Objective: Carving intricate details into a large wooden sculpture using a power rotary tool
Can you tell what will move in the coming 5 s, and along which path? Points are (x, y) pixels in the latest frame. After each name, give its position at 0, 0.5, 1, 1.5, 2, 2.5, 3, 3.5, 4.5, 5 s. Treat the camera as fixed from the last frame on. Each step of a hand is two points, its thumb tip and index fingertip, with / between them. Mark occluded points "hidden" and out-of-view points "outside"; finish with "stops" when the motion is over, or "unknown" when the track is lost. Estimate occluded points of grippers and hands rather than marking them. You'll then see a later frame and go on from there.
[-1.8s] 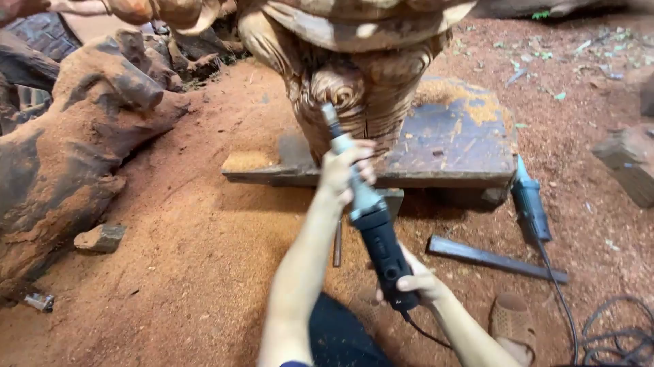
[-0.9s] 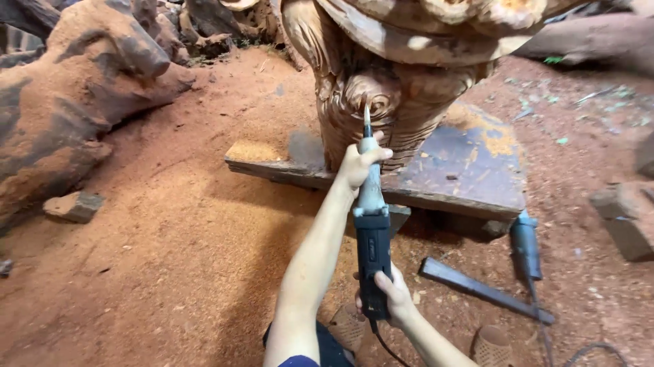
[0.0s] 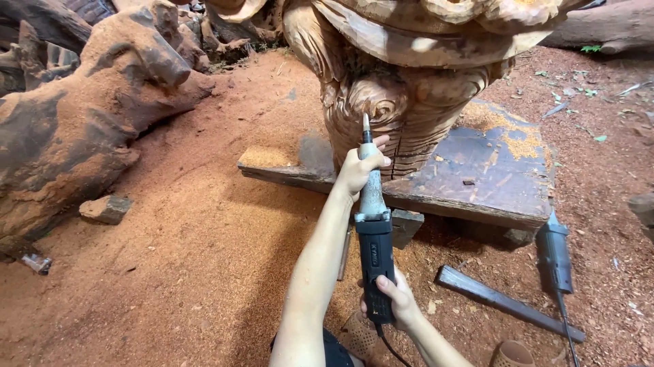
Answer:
black and silver rotary grinder: (374, 226) (383, 231) (390, 231) (391, 229) (392, 230) (384, 230) (405, 243) (411, 234) (406, 213) (404, 207)
left hand: (388, 161)/(390, 140) (392, 164)/(393, 141) (401, 161)/(397, 162) (401, 161)/(401, 149) (402, 163)/(402, 148) (384, 164)/(388, 141) (414, 181)/(423, 164) (457, 171)/(447, 165) (438, 151)/(431, 151) (437, 144)/(425, 143)
right hand: (377, 279)/(372, 268) (389, 285)/(385, 275) (395, 287)/(389, 274) (399, 284)/(391, 276) (402, 287)/(393, 278) (397, 286)/(391, 268) (414, 300)/(407, 283) (406, 281)/(372, 282) (405, 263)/(368, 282) (402, 256)/(367, 260)

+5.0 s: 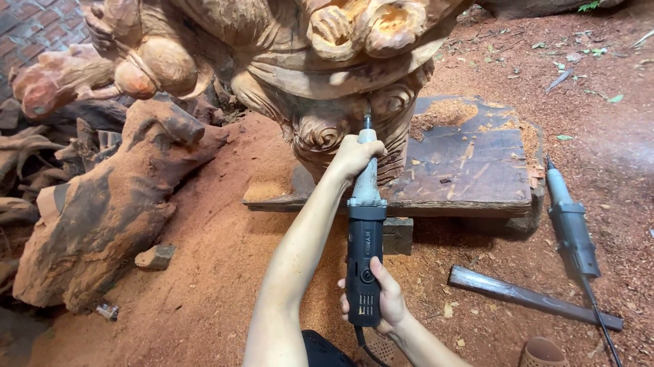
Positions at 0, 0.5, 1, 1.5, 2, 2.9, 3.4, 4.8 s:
black and silver rotary grinder: (367, 214) (372, 231) (391, 234) (375, 230) (378, 231) (383, 231) stops
left hand: (384, 153)/(372, 154) (374, 162)/(372, 159) (395, 164)/(398, 142) (390, 163)/(382, 165) (391, 164)/(391, 150) (397, 167)/(395, 150) stops
right hand: (375, 259)/(346, 268) (380, 275)/(380, 272) (393, 317)/(403, 260) (372, 288)/(379, 275) (374, 288)/(379, 275) (381, 285)/(381, 277) (383, 283)/(383, 277) (385, 280)/(383, 274)

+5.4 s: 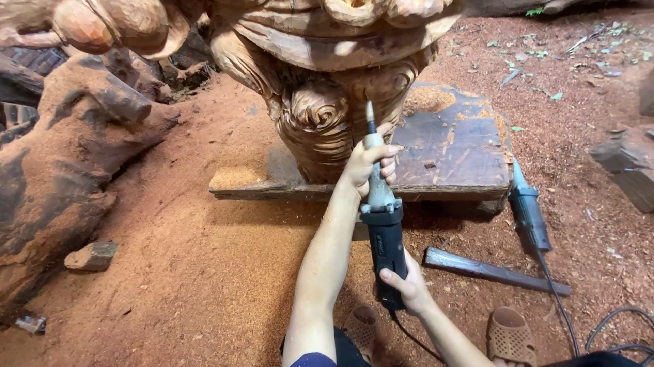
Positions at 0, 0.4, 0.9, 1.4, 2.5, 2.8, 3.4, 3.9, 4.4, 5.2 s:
black and silver rotary grinder: (382, 215) (382, 210) (384, 209) (388, 209) (390, 210) (391, 209) (391, 206) (389, 206) (435, 210) (438, 198)
left hand: (396, 151)/(390, 125) (406, 136)/(393, 140) (406, 137)/(390, 137) (406, 140)/(397, 128) (404, 144)/(395, 127) (405, 143)/(395, 126) (405, 143)/(394, 126) (401, 145)/(392, 127) (437, 118)/(433, 115) (431, 122)/(435, 108)
right hand: (381, 272)/(382, 257) (383, 272)/(379, 260) (386, 271)/(379, 261) (393, 272)/(386, 260) (399, 263)/(388, 258) (401, 262)/(389, 258) (397, 263)/(391, 255) (396, 264)/(390, 254) (458, 293)/(470, 226) (468, 280)/(471, 213)

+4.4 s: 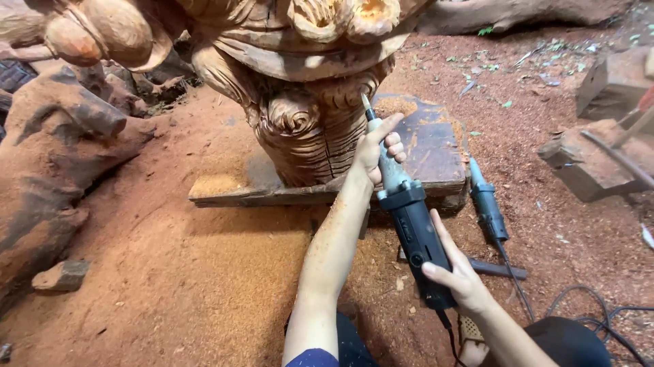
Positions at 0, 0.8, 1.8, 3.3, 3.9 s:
black and silver rotary grinder: (403, 198) (405, 188) (421, 183) (427, 175) (433, 167)
left hand: (400, 118)/(397, 117) (396, 122)/(400, 112) (400, 122)/(398, 110) (403, 115)/(400, 104) (407, 111)/(398, 101)
right hand: (425, 266)/(433, 211) (432, 253)/(433, 199) (461, 240)/(447, 189) (473, 227)/(457, 182) (481, 210)/(462, 173)

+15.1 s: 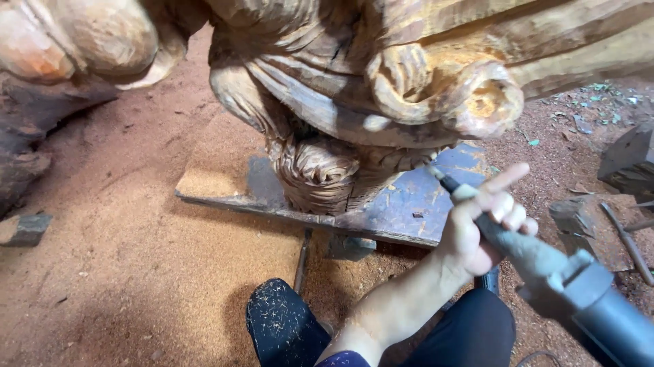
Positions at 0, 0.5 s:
black and silver rotary grinder: (567, 285) (538, 329)
left hand: (499, 199)/(527, 167) (499, 243)/(511, 225)

